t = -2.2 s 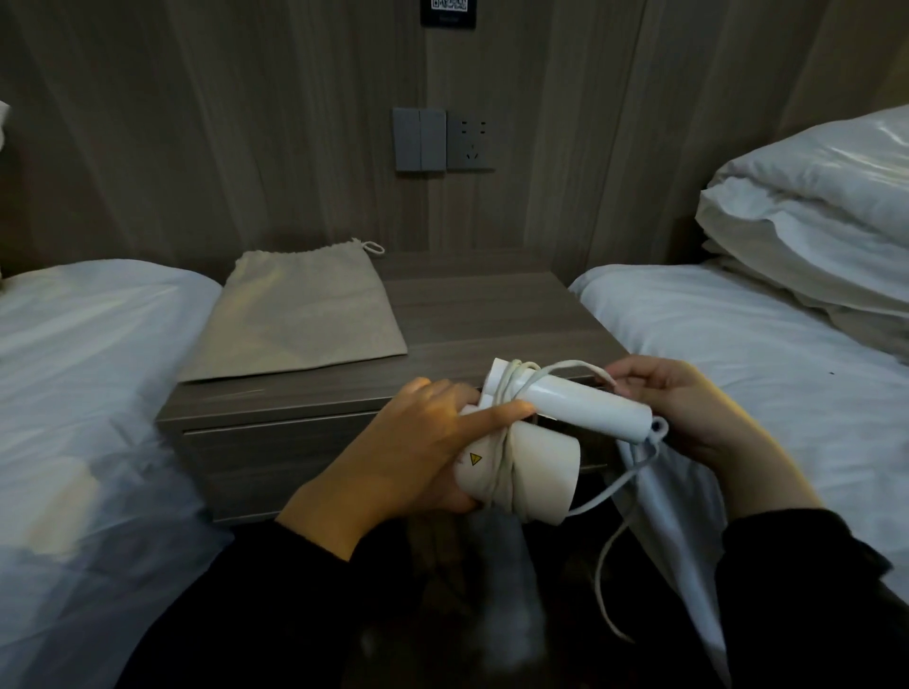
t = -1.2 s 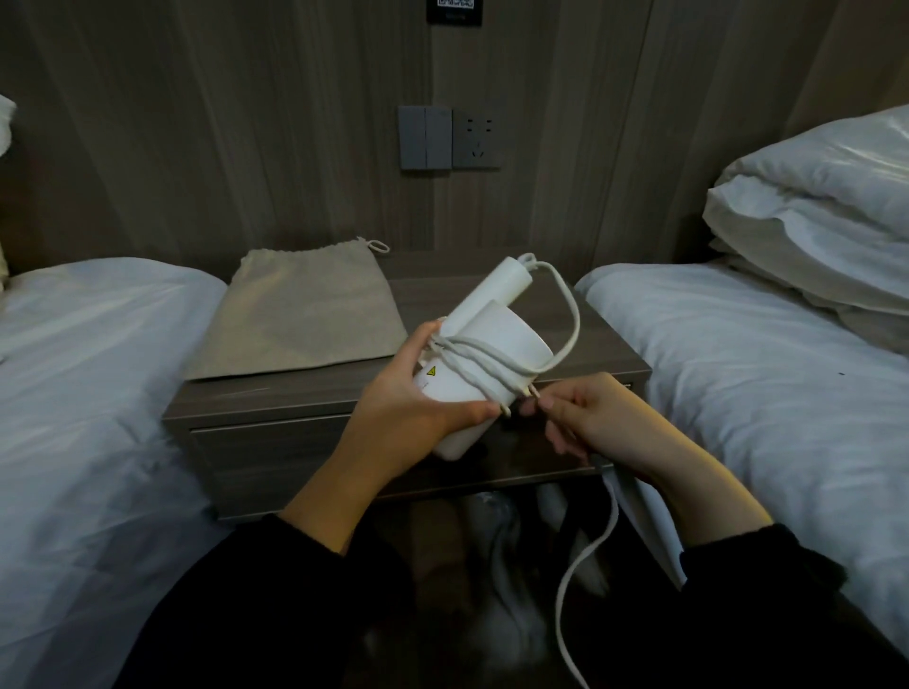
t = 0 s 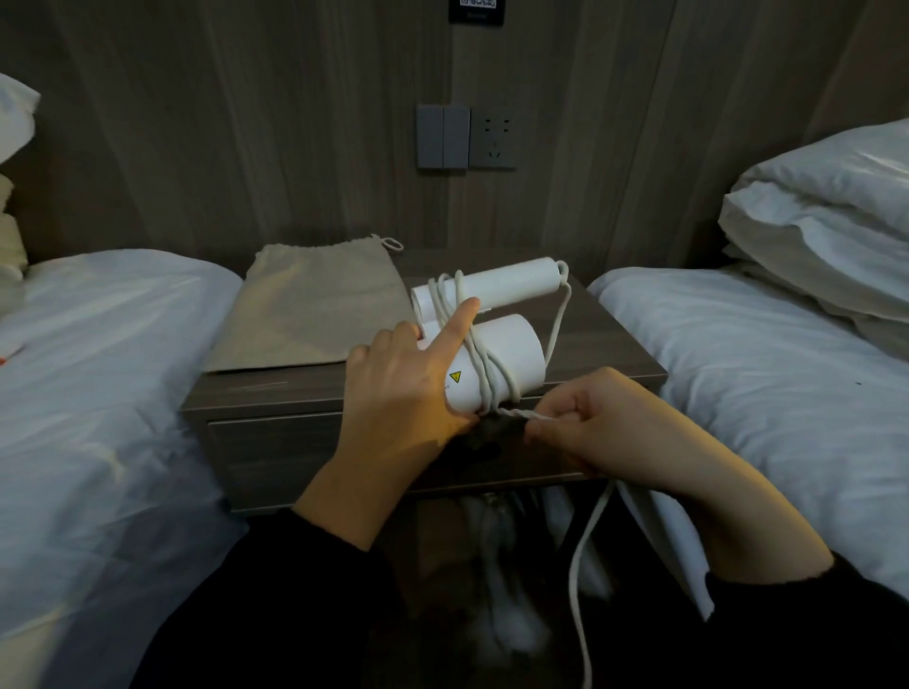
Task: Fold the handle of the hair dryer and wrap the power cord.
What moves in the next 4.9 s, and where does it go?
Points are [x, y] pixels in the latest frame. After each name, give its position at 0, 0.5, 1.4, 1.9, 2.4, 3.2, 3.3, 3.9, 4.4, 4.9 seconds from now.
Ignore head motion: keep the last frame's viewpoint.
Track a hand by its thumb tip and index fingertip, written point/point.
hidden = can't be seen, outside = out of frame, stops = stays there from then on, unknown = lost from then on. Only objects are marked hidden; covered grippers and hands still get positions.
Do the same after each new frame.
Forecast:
white hair dryer with cord: [483, 337] [515, 385] [538, 439] [545, 439] [522, 410] [462, 324] [457, 325] [507, 363] [518, 386] [517, 394]
left hand: [479, 410]/[456, 303] [479, 449]/[490, 341] [490, 486]/[541, 391] [502, 489]/[542, 404] [486, 493]/[516, 365] [480, 379]/[417, 288] [475, 380]/[412, 285] [495, 434]/[485, 329] [491, 464]/[503, 331] [515, 466]/[513, 332]
right hand: [518, 419]/[543, 450] [554, 376]/[556, 396] [588, 376]/[590, 378] [576, 367]/[608, 377] [591, 393]/[590, 417] [560, 456]/[543, 457] [553, 437]/[544, 444] [572, 363]/[583, 376] [554, 370]/[552, 361] [522, 388]/[523, 363]

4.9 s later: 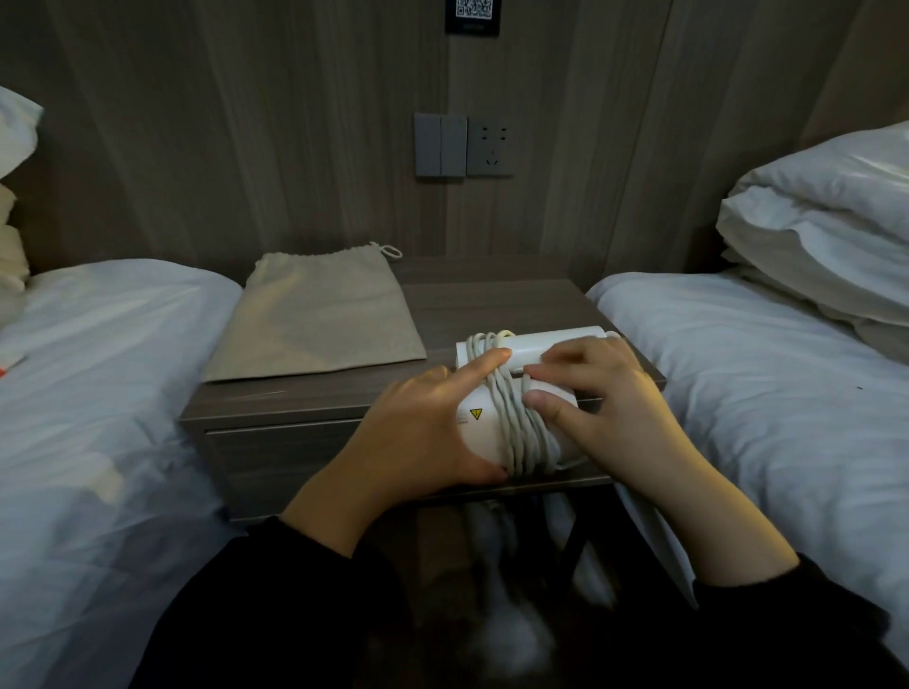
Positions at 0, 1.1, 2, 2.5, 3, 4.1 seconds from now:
white hair dryer with cord: [514, 402] [542, 400] [533, 397] [499, 383] [497, 392] [530, 319]
left hand: [512, 474]/[510, 340] [499, 426]/[482, 288] [540, 443]/[479, 320] [497, 388]/[431, 311] [498, 388]/[433, 327] [424, 377]/[422, 348]
right hand: [519, 396]/[520, 371] [568, 400]/[593, 417] [556, 396]/[576, 420] [551, 381]/[516, 399] [534, 396]/[526, 413] [560, 333]/[550, 352]

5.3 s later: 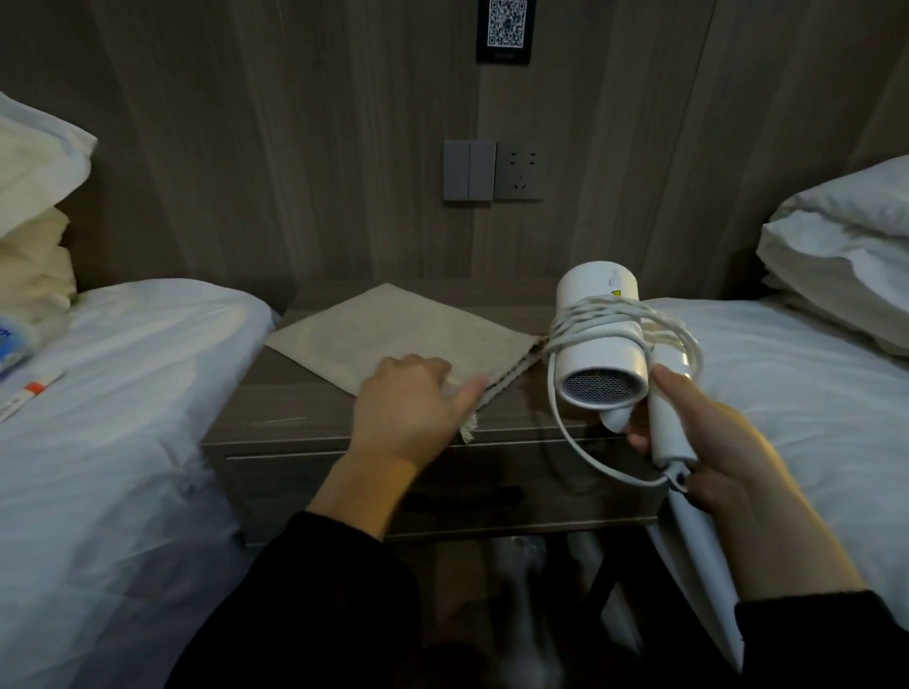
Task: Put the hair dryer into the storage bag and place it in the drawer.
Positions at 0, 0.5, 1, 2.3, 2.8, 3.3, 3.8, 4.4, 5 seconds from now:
white hair dryer with cord: [614, 345] [590, 357] [513, 402] [531, 431] [542, 406] [525, 407] [507, 407] [500, 397] [500, 400]
beige drawstring storage bag: [405, 341] [436, 353] [382, 338] [444, 349] [469, 344] [484, 339] [445, 341] [450, 324] [448, 335]
left hand: [479, 371]/[449, 376] [447, 420]/[427, 425] [416, 387]/[419, 402] [484, 389]/[470, 398] [473, 397]/[467, 401] [474, 406]/[484, 348] [456, 381]/[490, 336] [448, 357]/[485, 331] [509, 455]/[483, 336]
right hand: [649, 364]/[636, 384] [629, 378]/[596, 393] [608, 470]/[535, 458] [555, 422]/[548, 447] [571, 391]/[549, 399] [553, 396]/[540, 419] [538, 380]/[524, 406] [528, 421]/[531, 379] [570, 402]/[572, 377]

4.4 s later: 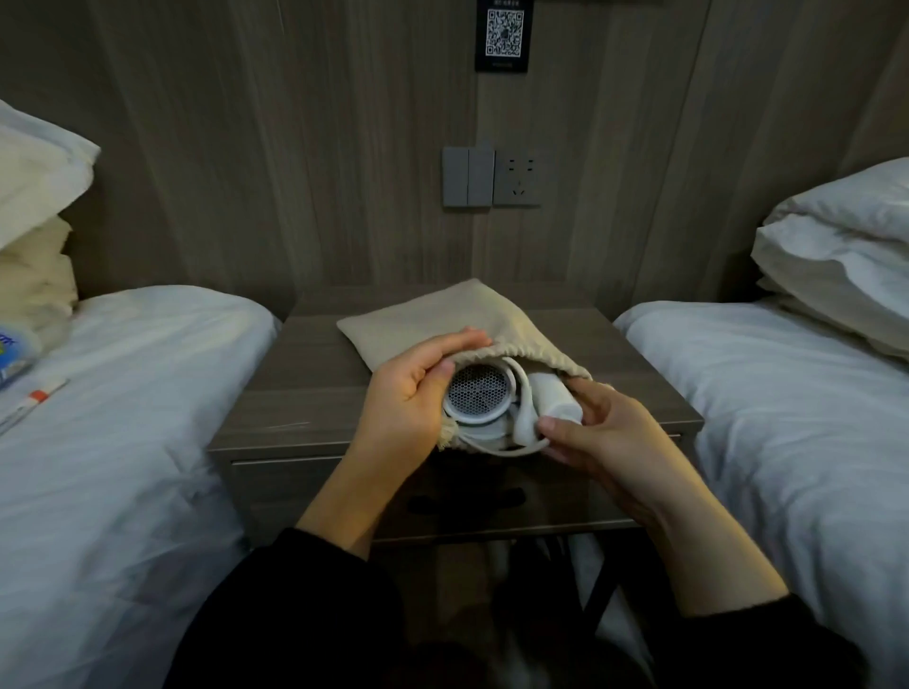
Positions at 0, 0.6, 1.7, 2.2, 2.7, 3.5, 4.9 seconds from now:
white hair dryer with cord: [503, 401] [503, 403] [502, 395] [489, 400] [465, 384] [480, 381] hidden
beige drawstring storage bag: [454, 330] [452, 339] [481, 350] [462, 346] [453, 340] [478, 338] [501, 264]
left hand: [452, 361]/[488, 335] [513, 458]/[485, 341] [539, 401]/[464, 335] [450, 425]/[430, 342] [408, 386]/[410, 382] [410, 370]/[405, 395] [554, 123]/[524, 137]
right hand: [531, 423]/[532, 382] [571, 404]/[574, 380] [580, 419]/[584, 422] [487, 443]/[539, 329] [461, 417]/[501, 349] [549, 388]/[566, 430] outside

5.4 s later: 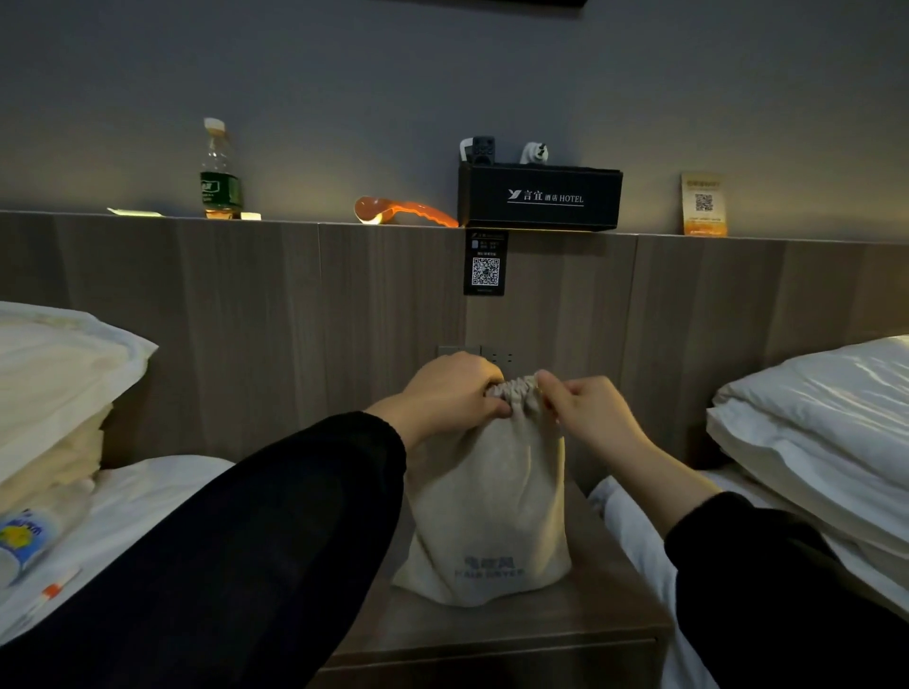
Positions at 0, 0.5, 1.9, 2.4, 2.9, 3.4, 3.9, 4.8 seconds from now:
beige drawstring storage bag: [487, 497] [492, 493] [483, 488] [494, 504] [502, 513] [526, 548] [509, 549] [578, 588]
wooden nightstand drawer: [490, 668] [490, 668] [490, 668] [490, 668] [490, 668] [490, 668] [490, 668] outside
left hand: [513, 404]/[496, 395] [431, 382]/[418, 411] [386, 354]/[406, 367] [426, 397]/[441, 407] [502, 482]/[492, 436] [489, 481]/[482, 518] [473, 492]/[471, 506] outside
right hand: [538, 373]/[556, 424] [542, 372]/[542, 380] [598, 357]/[590, 366] [545, 370]/[562, 366] [526, 412]/[522, 422] [540, 455]/[545, 444] [524, 515]/[536, 499] [667, 590]/[656, 599]

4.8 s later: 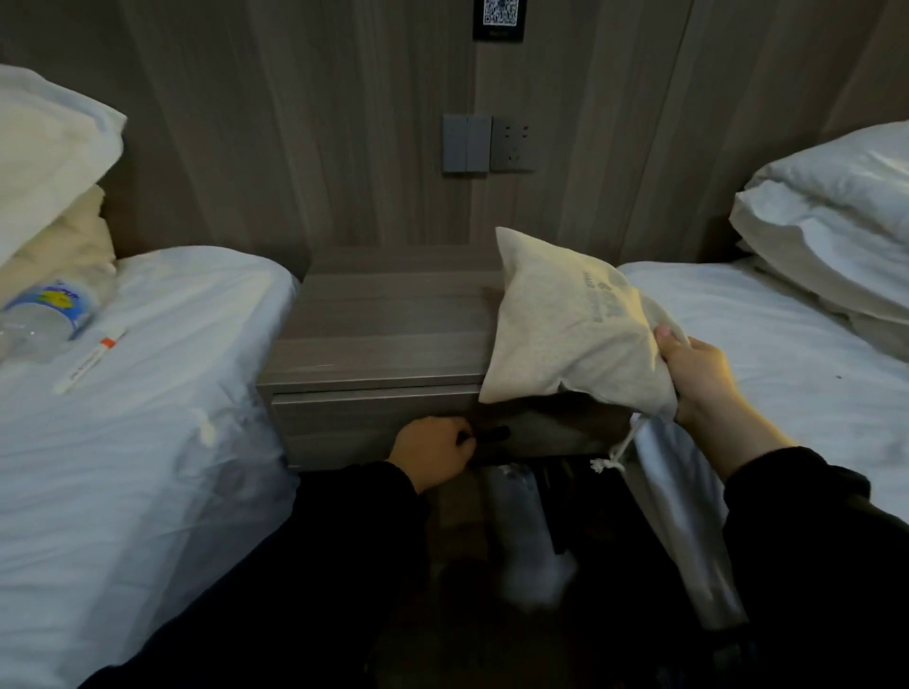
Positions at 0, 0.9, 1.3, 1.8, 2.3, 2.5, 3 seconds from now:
beige drawstring storage bag: [575, 327] [537, 425] [510, 410] [471, 428] [470, 434] [466, 431] hidden
wooden nightstand drawer: [457, 428] [467, 507] [467, 507] [467, 507] [467, 507] [466, 512] [461, 427]
left hand: [472, 436]/[469, 428] [449, 376]/[460, 398] [446, 386]/[453, 406] [437, 411]/[446, 411] [452, 439]/[440, 427] [469, 512]/[465, 490] [458, 413]/[449, 347]
right hand: [659, 325]/[645, 338] [585, 391]/[578, 397] [567, 401]/[555, 429] [516, 405]/[505, 415] [515, 444]/[523, 463] [536, 512]/[526, 497] [515, 412]/[516, 350]

